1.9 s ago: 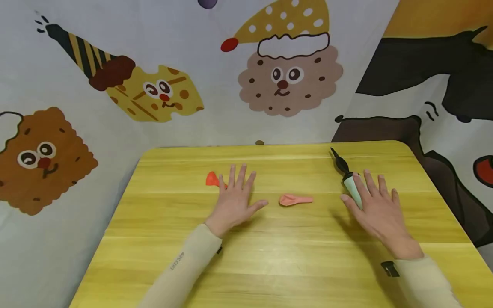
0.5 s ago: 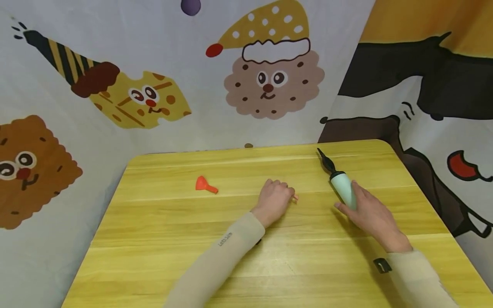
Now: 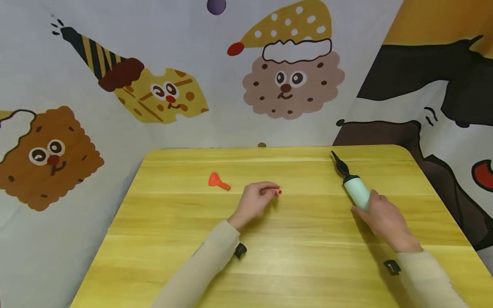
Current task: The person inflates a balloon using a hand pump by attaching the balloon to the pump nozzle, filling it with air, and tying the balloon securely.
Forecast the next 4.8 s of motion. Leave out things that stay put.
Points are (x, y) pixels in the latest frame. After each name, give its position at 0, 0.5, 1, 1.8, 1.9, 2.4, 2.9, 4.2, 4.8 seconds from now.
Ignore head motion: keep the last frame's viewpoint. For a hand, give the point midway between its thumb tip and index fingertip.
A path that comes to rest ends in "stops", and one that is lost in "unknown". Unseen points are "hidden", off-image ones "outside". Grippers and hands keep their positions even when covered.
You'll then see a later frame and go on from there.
pink balloon: (277, 192) (243, 183) (239, 178) (236, 177) (236, 177) (239, 175) (238, 172) stops
mint green hand pump: (356, 190) (354, 190) (329, 203) (293, 216) (293, 215) (288, 213) (286, 211) (282, 210) (280, 208)
left hand: (279, 189) (253, 178) (242, 173) (243, 173) (244, 173) (246, 174) (242, 171) (248, 167) (249, 169)
right hand: (366, 204) (364, 203) (337, 211) (303, 225) (301, 224) (295, 221) (294, 218) (290, 217) (287, 216)

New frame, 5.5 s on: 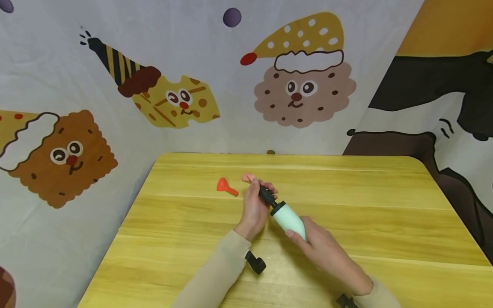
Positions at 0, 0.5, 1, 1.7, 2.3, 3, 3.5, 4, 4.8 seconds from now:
pink balloon: (248, 178) (243, 171) (244, 174) (245, 174) (239, 172) (214, 160) (228, 164) (205, 158) hidden
mint green hand pump: (286, 218) (285, 216) (285, 218) (282, 216) (278, 215) (276, 231) (268, 218) (270, 229) (275, 230)
left hand: (262, 181) (254, 172) (265, 181) (256, 177) (250, 175) (228, 172) (244, 179) (224, 171) unknown
right hand: (293, 227) (292, 224) (292, 226) (289, 224) (286, 227) (286, 244) (276, 230) (280, 242) (283, 241)

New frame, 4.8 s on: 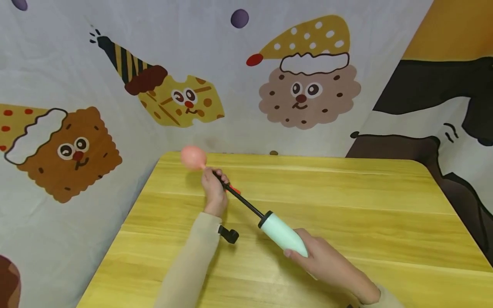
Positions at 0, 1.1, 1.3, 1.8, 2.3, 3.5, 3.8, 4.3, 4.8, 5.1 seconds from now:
pink balloon: hidden (189, 162) (197, 165) (214, 172) (192, 161) (192, 160) (204, 165) (214, 167) (196, 165) (213, 168)
mint green hand pump: (277, 230) (275, 228) (273, 226) (262, 219) (273, 225) (277, 228) (273, 225) (265, 217) (278, 233) (270, 225)
right hand: (285, 241) (286, 242) (287, 241) (272, 232) (283, 238) (288, 242) (283, 239) (275, 231) (288, 247) (282, 239)

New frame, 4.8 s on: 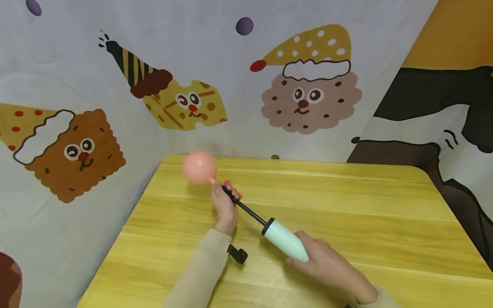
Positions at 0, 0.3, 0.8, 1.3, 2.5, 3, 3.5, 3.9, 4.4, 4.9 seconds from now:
pink balloon: (199, 168) (216, 170) (209, 166) (206, 168) (206, 168) (198, 162) (193, 166) (210, 167) (192, 164) (202, 169)
mint green hand pump: (280, 236) (272, 228) (270, 224) (273, 227) (267, 224) (262, 219) (267, 229) (261, 220) (272, 231) (272, 230)
left hand: (223, 184) (239, 190) (230, 184) (231, 186) (229, 186) (221, 180) (216, 183) (236, 187) (218, 182) (227, 187)
right hand: (290, 250) (283, 242) (280, 241) (284, 240) (278, 237) (273, 234) (275, 242) (270, 233) (282, 243) (281, 241)

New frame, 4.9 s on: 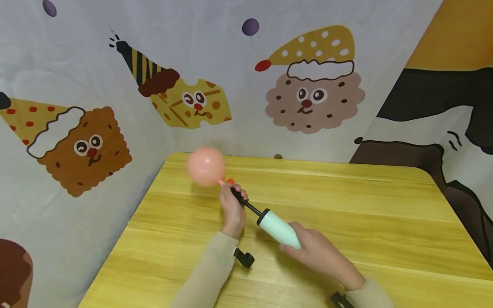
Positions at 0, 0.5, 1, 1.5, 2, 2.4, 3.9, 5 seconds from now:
pink balloon: (206, 167) (218, 170) (198, 161) (211, 168) (217, 171) (195, 166) (200, 167) (201, 166)
mint green hand pump: (275, 227) (269, 219) (279, 229) (273, 225) (268, 221) (278, 229) (284, 232) (276, 226)
left hand: (231, 185) (243, 187) (224, 179) (235, 186) (240, 189) (224, 182) stops
right hand: (284, 238) (278, 232) (290, 242) (283, 237) (278, 233) (289, 240) (293, 242) (287, 237)

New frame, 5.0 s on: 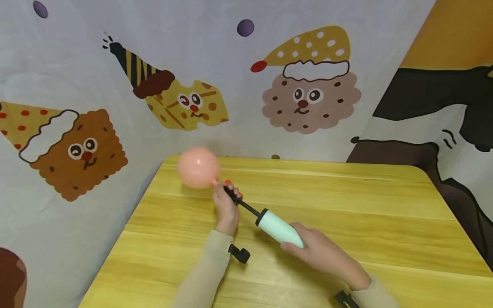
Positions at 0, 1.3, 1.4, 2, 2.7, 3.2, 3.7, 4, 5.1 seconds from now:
pink balloon: (198, 168) (208, 162) (198, 164) (199, 164) (213, 166) (197, 165) (206, 169) (212, 167) (199, 172)
mint green hand pump: (274, 227) (271, 223) (276, 226) (271, 223) (266, 220) (279, 234) (272, 227) (271, 223) (277, 232)
left hand: (223, 184) (230, 183) (224, 181) (228, 184) (236, 185) (221, 184) (232, 187) (238, 188) (227, 188)
right hand: (285, 238) (282, 235) (287, 240) (285, 236) (278, 237) (290, 248) (284, 241) (281, 238) (289, 244)

